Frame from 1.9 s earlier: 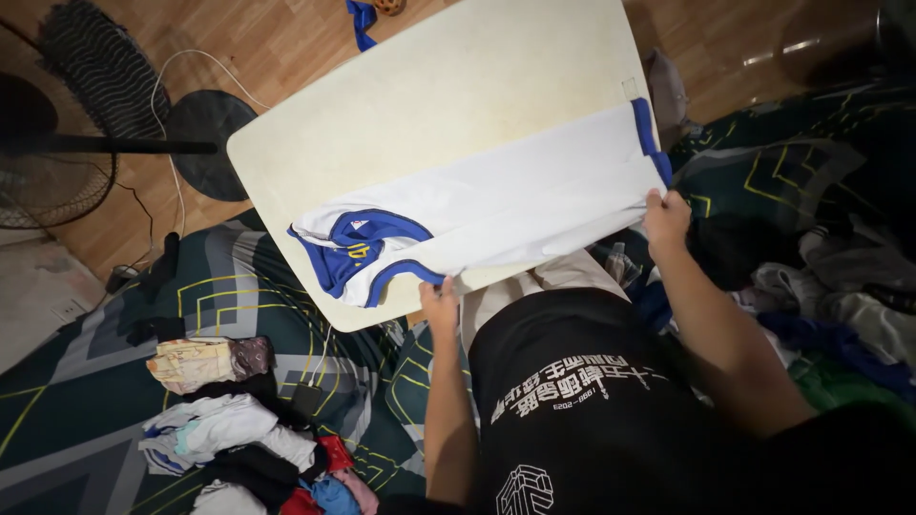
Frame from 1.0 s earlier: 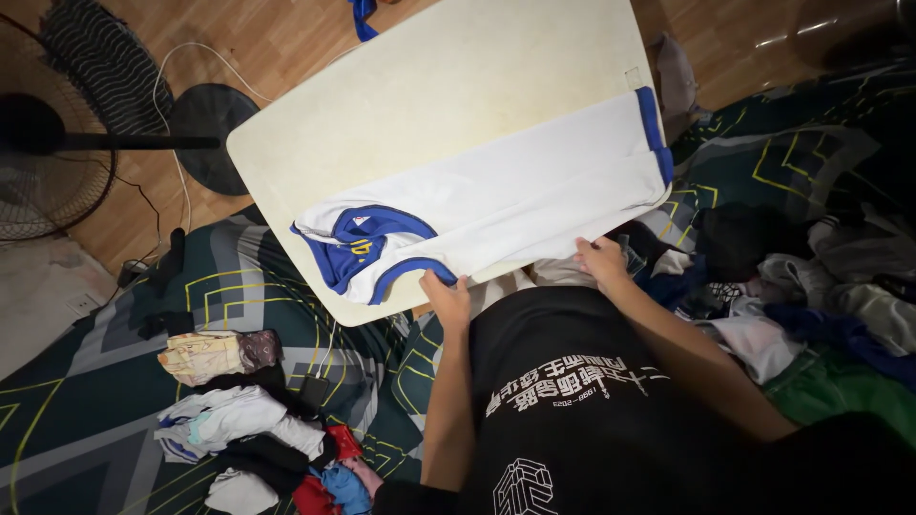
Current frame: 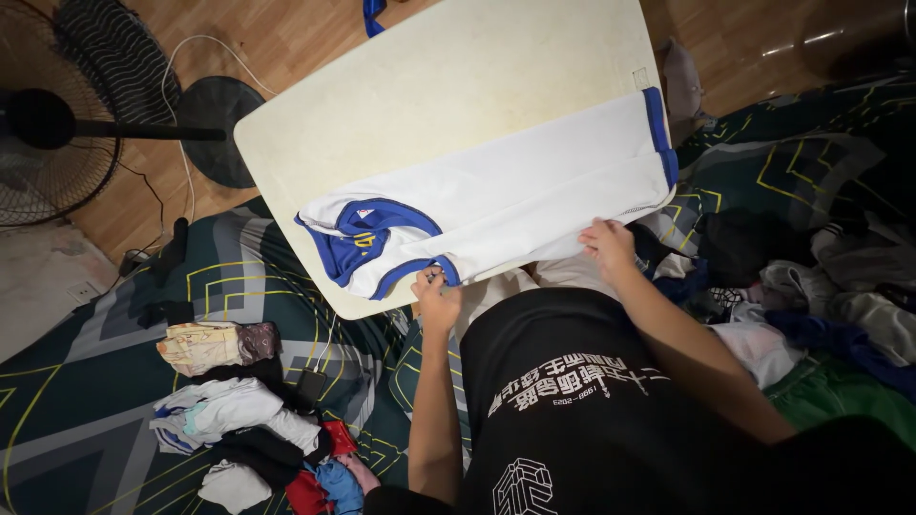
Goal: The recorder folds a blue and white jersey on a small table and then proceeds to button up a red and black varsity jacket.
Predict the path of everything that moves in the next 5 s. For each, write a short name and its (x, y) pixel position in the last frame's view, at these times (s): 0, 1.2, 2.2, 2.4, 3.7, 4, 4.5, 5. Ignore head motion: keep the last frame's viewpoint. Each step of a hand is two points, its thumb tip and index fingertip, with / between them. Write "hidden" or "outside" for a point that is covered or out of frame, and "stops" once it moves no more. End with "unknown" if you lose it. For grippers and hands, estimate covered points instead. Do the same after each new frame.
white jersey with blue trim: (498, 200) (504, 211) (518, 211) (514, 212) (521, 206) (536, 204) (525, 211) (531, 196)
left hand: (456, 285)/(452, 275) (412, 293)/(391, 307) (371, 296)/(345, 286) (375, 298)/(345, 290) (387, 304)/(384, 284) (394, 297)/(393, 281) (402, 301)/(406, 289) (384, 267)/(379, 253)
right hand: (592, 220)/(588, 222) (680, 198)/(700, 186) (693, 169)/(708, 158) (683, 184)/(704, 169) (507, 298)/(490, 271) (505, 283)/(489, 270) (503, 294)/(498, 287) (503, 217)/(491, 214)

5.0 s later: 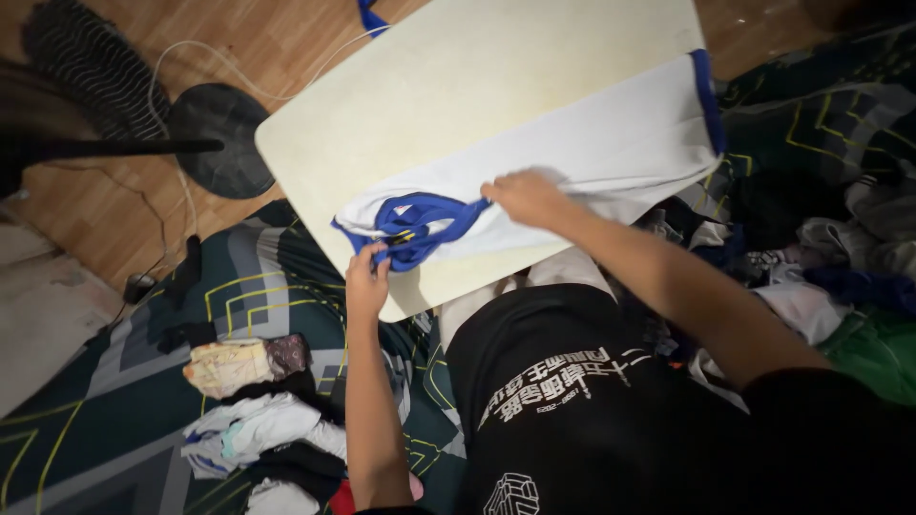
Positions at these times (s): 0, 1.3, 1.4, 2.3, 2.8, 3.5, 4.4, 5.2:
white jersey with blue trim: (532, 172) (524, 175) (527, 168) (510, 176) (506, 177) (505, 170) (515, 199) (529, 206)
left hand: (387, 260)/(381, 247) (488, 186)/(492, 169) (487, 176)/(488, 165) (440, 176)/(441, 172) (437, 187)/(436, 174) (428, 228)/(425, 216) (428, 290)/(414, 297) (384, 313)/(390, 310)
right hand: (505, 197)/(493, 195) (690, 164)/(687, 146) (696, 158)/(693, 144) (677, 103)/(673, 78) (660, 121)/(668, 101) (685, 133)/(685, 134) (679, 187)/(671, 184) (695, 201)/(685, 198)

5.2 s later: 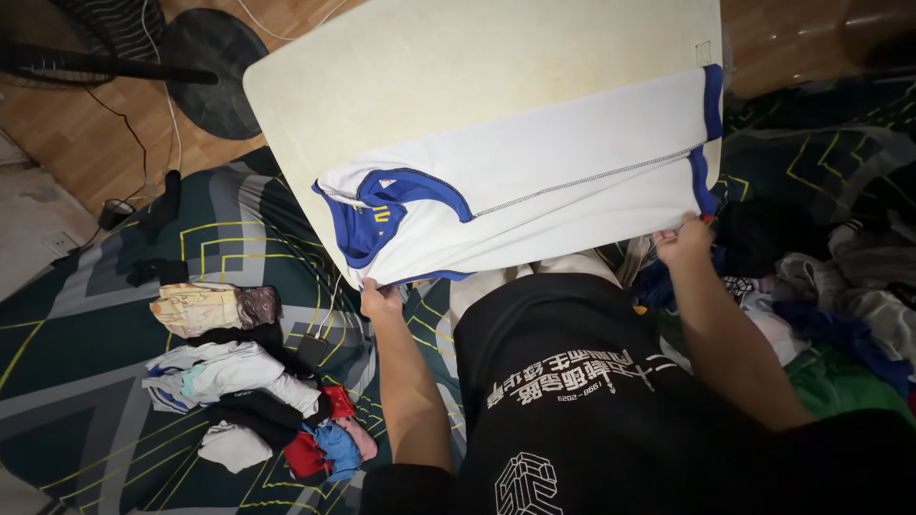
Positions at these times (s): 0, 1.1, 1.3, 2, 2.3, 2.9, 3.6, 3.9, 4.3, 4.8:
white jersey with blue trim: (527, 189) (528, 191) (519, 178) (524, 186) (525, 186) (527, 185) (533, 182) (534, 172) (540, 165) (544, 170)
left hand: (365, 277)/(372, 275) (453, 261)/(450, 254) (459, 260)/(455, 258) (463, 277)/(460, 278) (463, 280)/(452, 272) (451, 257)/(422, 259) (424, 226)/(404, 219) (399, 278)/(360, 259) (385, 267)/(376, 244) (359, 254)/(358, 260)
right hand: (688, 206)/(678, 202) (689, 264)/(686, 255) (676, 261)/(692, 245) (678, 250)/(692, 238) (688, 251)/(702, 239) (720, 213)/(730, 197) (699, 144)/(715, 131) (686, 176)/(718, 154) (704, 158)/(730, 139) (725, 166)/(738, 158)

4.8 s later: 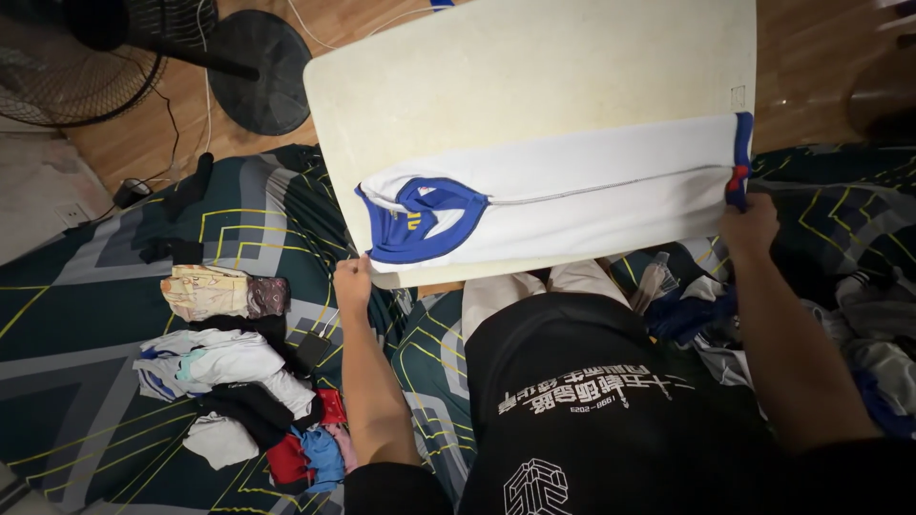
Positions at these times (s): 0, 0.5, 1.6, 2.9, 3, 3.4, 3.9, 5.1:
white jersey with blue trim: (555, 192) (542, 197) (515, 211) (504, 211) (500, 212) (505, 218) (509, 225) (513, 217)
left hand: (368, 255)/(366, 261) (369, 273)/(382, 273) (649, 205)/(623, 169) (627, 206)/(621, 164) (590, 207)/(584, 171) (405, 286)/(384, 303) (388, 278)/(393, 284) (569, 230)/(564, 217)
right hand: (729, 205)/(741, 199) (706, 214)/(716, 219) (666, 219)/(681, 219) (646, 197)/(674, 186) (649, 204)/(676, 191) (651, 236)/(669, 233) (658, 246)/(664, 244) (661, 183)/(675, 181)

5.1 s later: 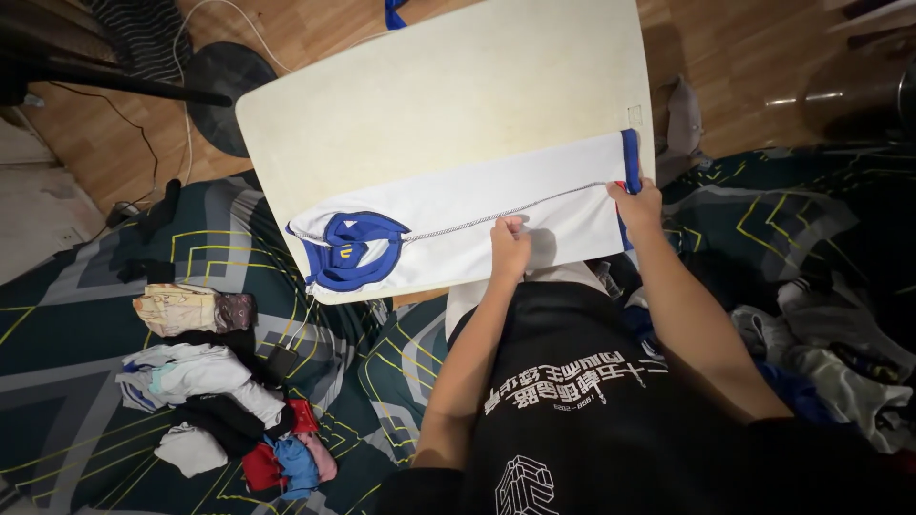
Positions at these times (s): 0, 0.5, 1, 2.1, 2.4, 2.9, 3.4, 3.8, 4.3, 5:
white jersey with blue trim: (469, 222) (463, 220) (416, 237) (400, 223) (403, 220) (418, 227) (490, 213) (502, 208) (484, 213) (489, 214)
left hand: (523, 233)/(518, 220) (533, 217)/(528, 205) (472, 209)/(497, 206) (412, 215)/(398, 205) (442, 236)/(428, 211) (482, 230)/(445, 207) (547, 213)/(512, 190) (540, 193)/(539, 185) (473, 202)/(499, 199) (429, 251)/(425, 243)
right hand: (608, 184)/(622, 181) (586, 187)/(605, 168) (476, 235)/(473, 209) (489, 248)/(494, 222) (502, 215)/(524, 192) (510, 214)/(519, 206) (586, 204)/(593, 189) (569, 208)/(583, 184) (471, 232)/(471, 188) (448, 234)/(451, 198)

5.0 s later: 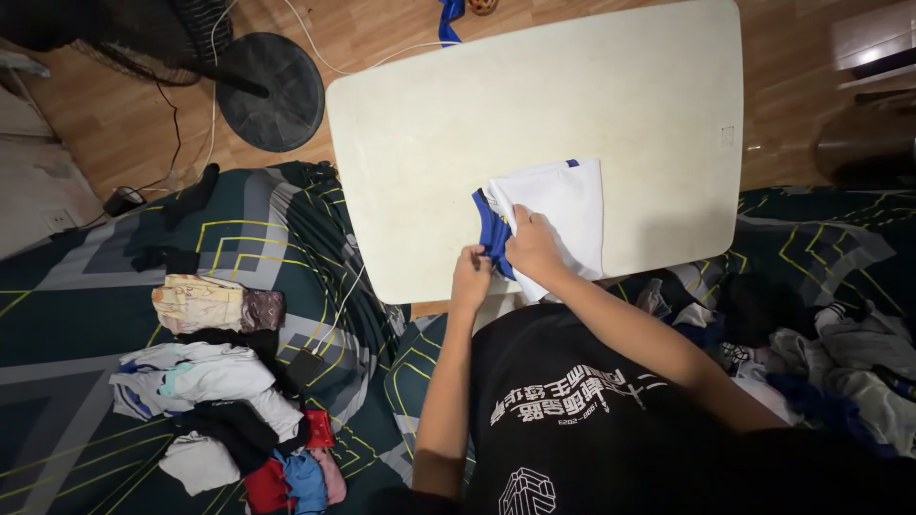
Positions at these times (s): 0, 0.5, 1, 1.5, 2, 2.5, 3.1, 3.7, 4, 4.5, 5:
white jersey with blue trim: (544, 226) (540, 221) (532, 220) (532, 220) (523, 236) (484, 232) (431, 364) (377, 475) outside outside outside
left hand: (487, 255)/(482, 248) (487, 252)/(481, 246) (526, 229)/(506, 198) (514, 226)/(498, 194) (510, 253)/(481, 234) (484, 241)/(467, 230) (428, 317)/(422, 298) outside/(361, 512) outside outside outside
right hand: (514, 239)/(518, 205) (494, 239)/(490, 222) (546, 230)/(545, 193) (541, 215)/(558, 177) (549, 228)/(556, 206) (503, 288)/(495, 267) outside/(399, 501) (393, 508)/outside outside outside outside

